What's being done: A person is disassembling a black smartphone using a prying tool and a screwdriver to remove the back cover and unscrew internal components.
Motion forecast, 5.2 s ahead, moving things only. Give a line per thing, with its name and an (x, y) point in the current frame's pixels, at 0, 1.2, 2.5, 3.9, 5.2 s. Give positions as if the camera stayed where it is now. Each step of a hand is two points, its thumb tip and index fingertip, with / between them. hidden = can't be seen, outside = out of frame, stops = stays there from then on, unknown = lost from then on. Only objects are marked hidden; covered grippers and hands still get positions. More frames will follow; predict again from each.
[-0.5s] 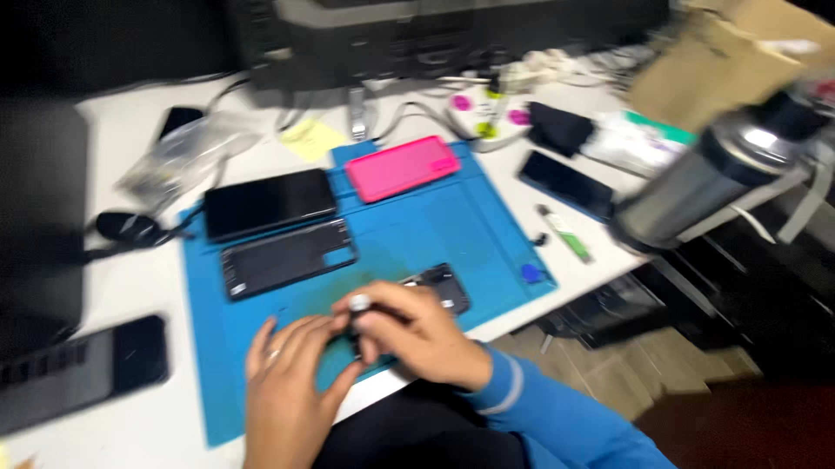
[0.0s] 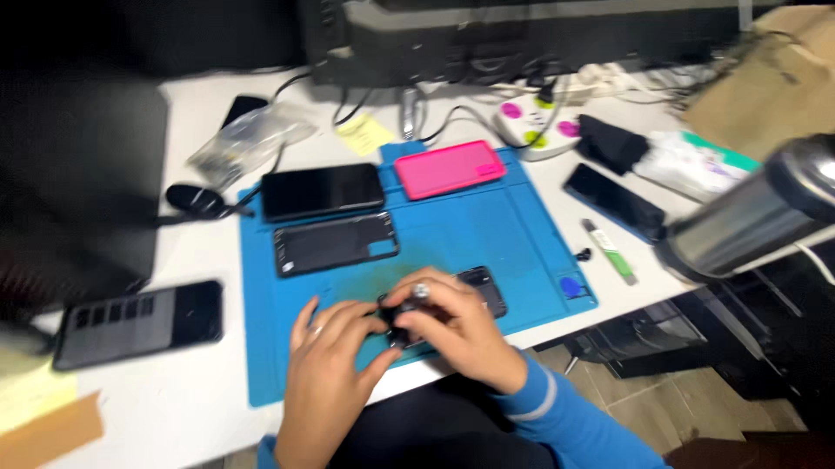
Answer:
black precision screwdriver with silver cap: (408, 307) (426, 343) (425, 369) (456, 351) (468, 289)
left hand: (400, 351)/(383, 334) (401, 352)/(383, 330) (396, 351)/(381, 332) (320, 296)/(320, 291) (409, 349)/(406, 301)
right hand: (399, 312)/(388, 307) (414, 351)/(406, 331) (414, 373)/(406, 348) (447, 356)/(433, 333) (470, 295)/(463, 278)

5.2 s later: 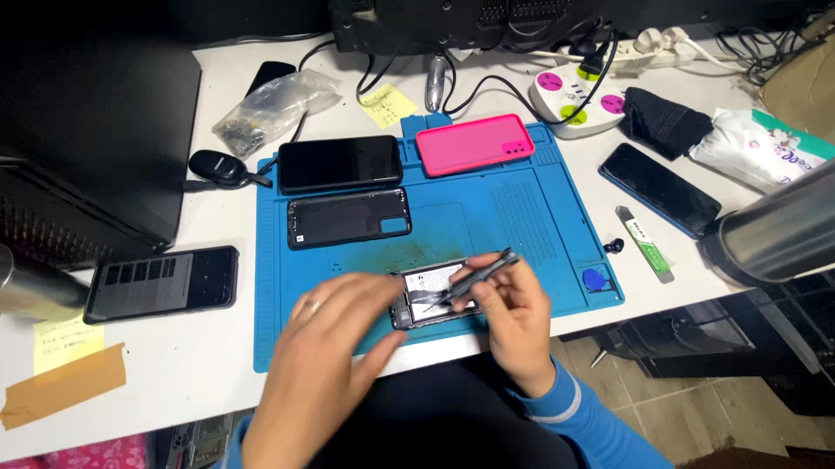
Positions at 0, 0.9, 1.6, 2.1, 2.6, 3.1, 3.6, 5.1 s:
black precision screwdriver with silver cap: (475, 278) (434, 301) (411, 299) (419, 299) (416, 302) (402, 309) (399, 309) (394, 318)
left hand: (402, 335)/(401, 286) (400, 333)/(398, 277) (402, 334)/(396, 279) (400, 336)/(396, 281) (400, 334)/(396, 281) (398, 336)/(395, 283) (401, 334)/(396, 283) (410, 335)/(413, 306)
right hand: (476, 284)/(472, 265) (431, 308)/(426, 296) (408, 303)/(407, 296) (405, 311)/(408, 292) (406, 311)/(399, 313) (395, 323)/(395, 301) (403, 306)/(383, 313) (402, 315)/(385, 314)

